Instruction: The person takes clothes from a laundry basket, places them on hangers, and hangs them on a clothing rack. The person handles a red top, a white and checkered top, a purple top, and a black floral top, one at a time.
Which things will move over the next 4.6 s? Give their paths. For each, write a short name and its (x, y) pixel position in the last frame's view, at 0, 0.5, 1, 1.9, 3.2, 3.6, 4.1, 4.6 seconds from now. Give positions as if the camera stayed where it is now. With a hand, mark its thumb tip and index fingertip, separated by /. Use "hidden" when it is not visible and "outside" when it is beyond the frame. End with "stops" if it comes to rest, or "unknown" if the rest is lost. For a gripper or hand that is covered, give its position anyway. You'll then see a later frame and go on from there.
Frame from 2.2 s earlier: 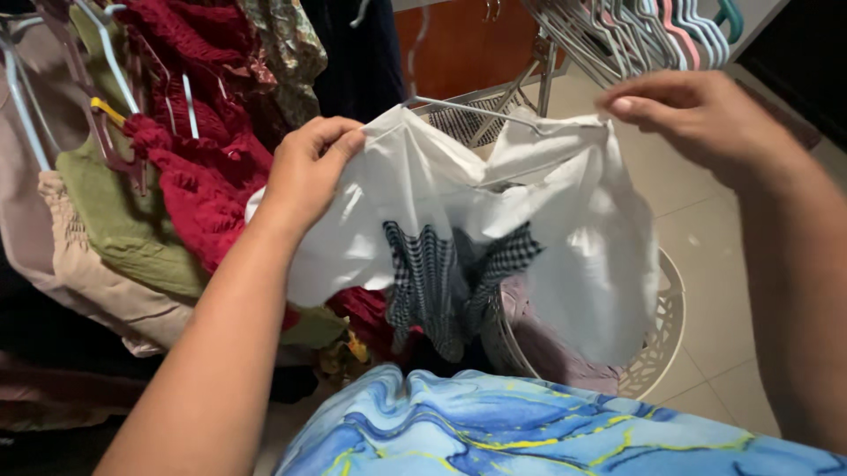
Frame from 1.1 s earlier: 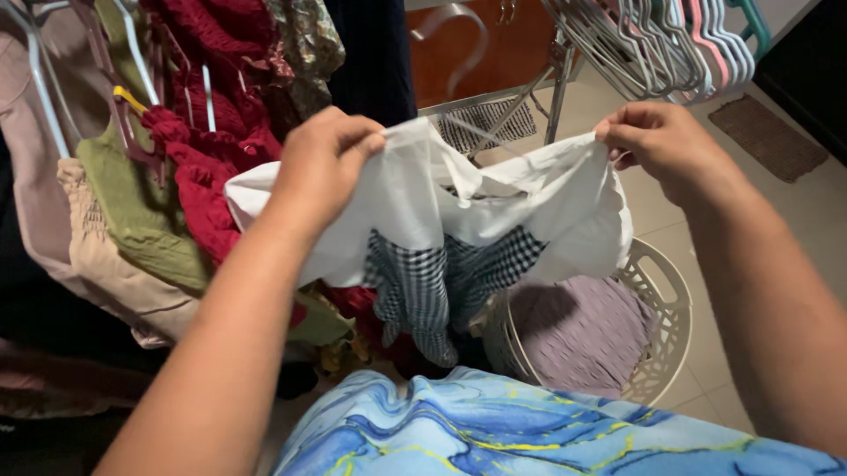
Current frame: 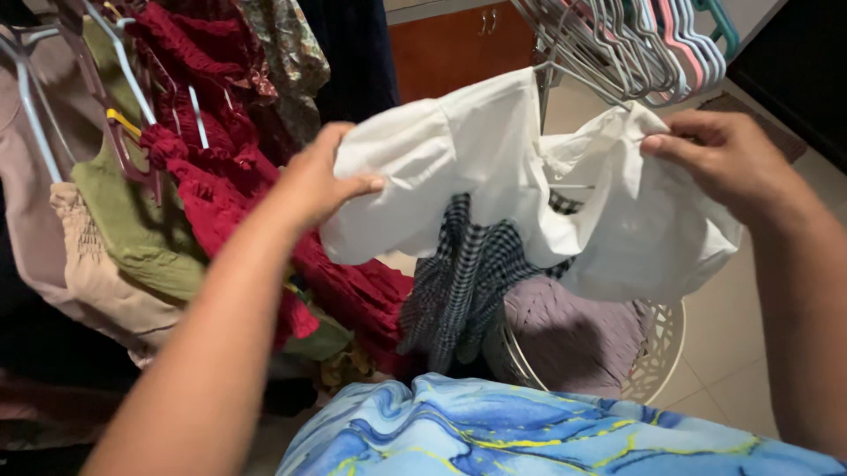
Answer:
white and checkered top: (503, 218) (485, 217) (469, 224) (472, 185) (543, 189) (506, 201) (451, 214) (445, 213)
gray wire hanger: (559, 69) (604, 52) (507, 70) (486, 106) (562, 102) (564, 48) (466, 5) (463, 2)
red ruffled top: (232, 205) (232, 205) (232, 205) (232, 205) (232, 205) (232, 205) (279, 250) (273, 244)
left hand: (366, 163)/(350, 137) (277, 99)/(263, 75) (371, 132)/(364, 93) (360, 20)/(350, 11) (419, 246)/(393, 211) (434, 216)/(426, 184) (247, 189)/(172, 143) (225, 168)/(203, 123)
right hand: (647, 150)/(647, 147) (686, 156)/(679, 154) (605, 171)/(600, 168) (671, 100)/(667, 77) (681, 147)/(667, 136) (561, 149)/(543, 130) (503, 152)/(486, 141) (501, 158)/(485, 149)

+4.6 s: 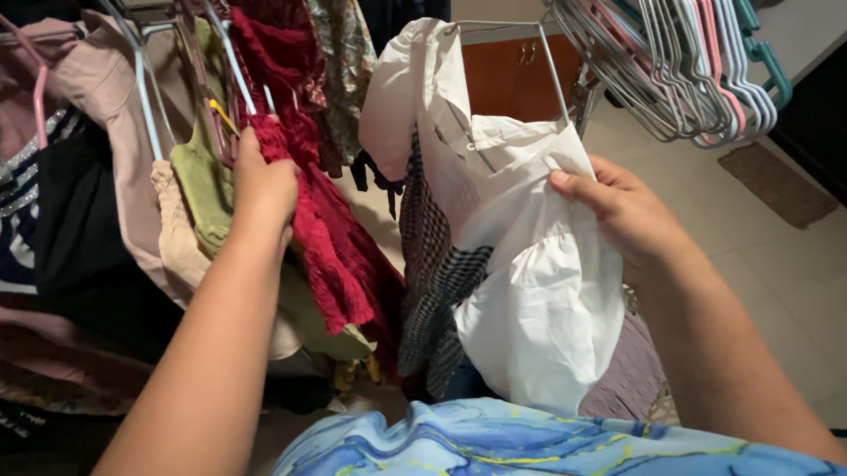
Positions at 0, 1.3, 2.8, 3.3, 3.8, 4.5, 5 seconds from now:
white and checkered top: (496, 225) (427, 197) (383, 251) (353, 199) stops
gray wire hanger: (540, 33) (406, 16) (323, 61) hidden hidden hidden hidden
purple top: (633, 370) (633, 370) (633, 370) (633, 370) (633, 370) (581, 350) (587, 348)
red ruffled top: (324, 238) (320, 240) (315, 263) (357, 181) stops
left hand: (294, 163)/(280, 121) (295, 157)/(279, 124) (289, 169)/(267, 125) (491, 203)/(504, 152) (538, 293)/(543, 269) (549, 317)/(551, 292) (552, 319)/(546, 280)
right hand: (559, 178)/(542, 169) (423, 110)/(416, 94) (350, 171)/(344, 122) (528, 305)/(534, 294) (616, 384)/(614, 403) (600, 387)/(601, 403) (595, 374)/(601, 391)

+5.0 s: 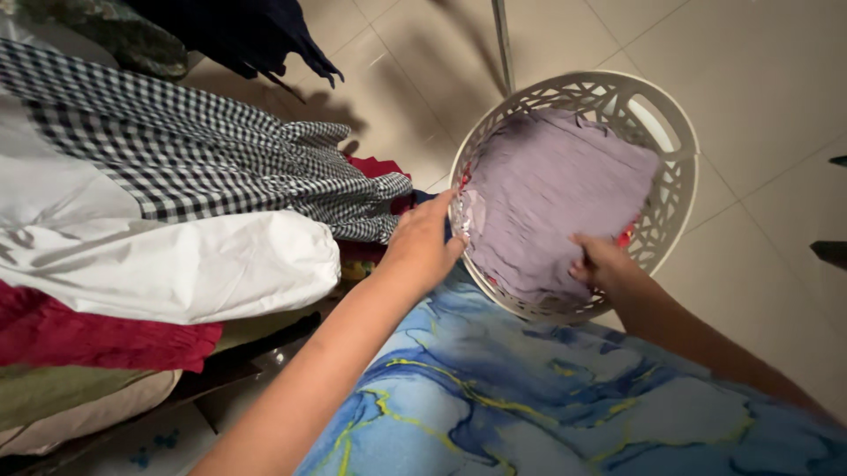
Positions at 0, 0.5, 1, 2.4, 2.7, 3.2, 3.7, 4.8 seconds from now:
purple top: (556, 205) (434, 193) (532, 260) (416, 223) (426, 192) (425, 220) (427, 189) (530, 210)
left hand: (467, 240)/(450, 188) (411, 221)/(409, 194) (449, 236)/(430, 189) (260, 176)/(289, 182) (224, 146)/(269, 133) (330, 112)/(379, 109) (215, 118)/(210, 93) (371, 89)/(382, 47)
right hand: (569, 232)/(579, 246) (469, 249)/(457, 231) (555, 202)/(537, 204) (747, 44)/(710, 40) outside (649, 148)/(677, 47) (664, 129)/(626, 121) (658, 129)/(637, 93)

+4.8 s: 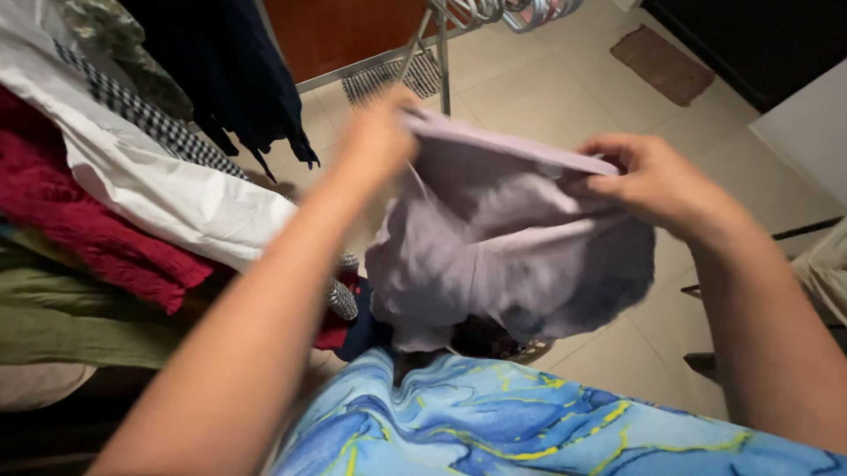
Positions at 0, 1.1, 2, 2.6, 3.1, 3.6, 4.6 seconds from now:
purple top: (503, 238) (501, 196) (535, 167) (476, 209) (392, 227) (351, 183) (379, 243)
left hand: (402, 134)/(416, 110) (463, 158)/(432, 71) (331, 142)/(318, 116) (204, 212)/(148, 188) (338, 194)/(328, 135) (204, 139)/(209, 110) (374, 140)/(368, 125)
right hand: (589, 188)/(576, 169) (573, 95)/(553, 74) (666, 91)/(648, 48) (514, 132)/(498, 114) (418, 170)/(392, 152) (516, 49)/(499, 28) (383, 132)/(360, 130)

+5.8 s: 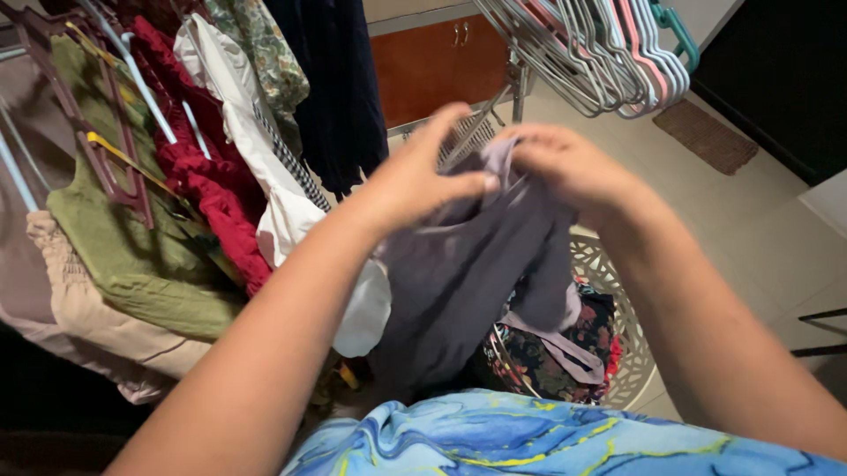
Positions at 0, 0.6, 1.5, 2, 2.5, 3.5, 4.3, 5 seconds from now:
purple top: (470, 271) (482, 234) (436, 240) (423, 197) (413, 149) (310, 230) (360, 223) (409, 215)
left hand: (482, 186)/(460, 116) (385, 128)/(402, 113) (350, 157)/(365, 73) (381, 48)/outside outside unknown
right hand: (519, 146)/(498, 146) (662, 126)/(658, 103) (591, 143)/(588, 140) (447, 270)/(443, 227) (483, 31)/(474, 15) (402, 386)/(400, 384) (497, 331)/(506, 312) (492, 324)/(503, 322)

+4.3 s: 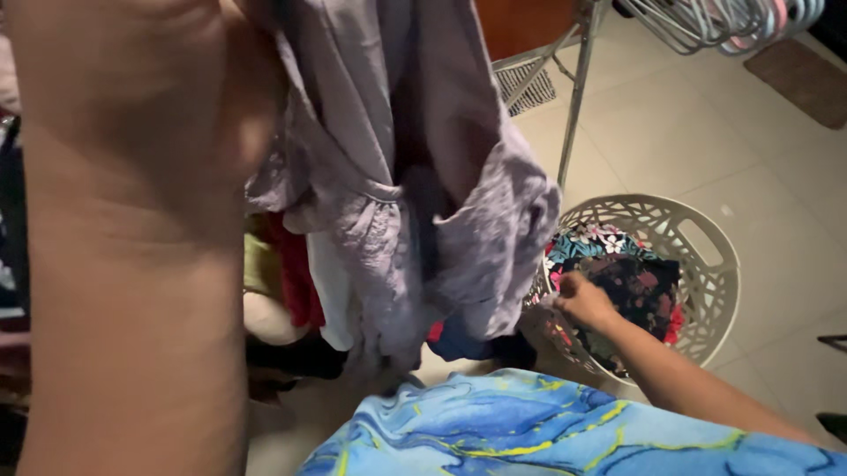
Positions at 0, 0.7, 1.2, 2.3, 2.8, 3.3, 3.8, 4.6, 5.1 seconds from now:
purple top: (410, 185) (460, 180) (462, 182) (497, 217) (455, 221) (449, 227) (440, 237) (463, 245) (468, 253)
gray wire hanger: hidden hidden hidden hidden hidden hidden (638, 106) (538, 153) (575, 79)
right hand: (549, 303)/(561, 283) (545, 296)/(556, 295) (563, 156)/(542, 147) (688, 53)/(672, 48) outside outside outside (675, 191)/(655, 178) (525, 212)/(516, 192)

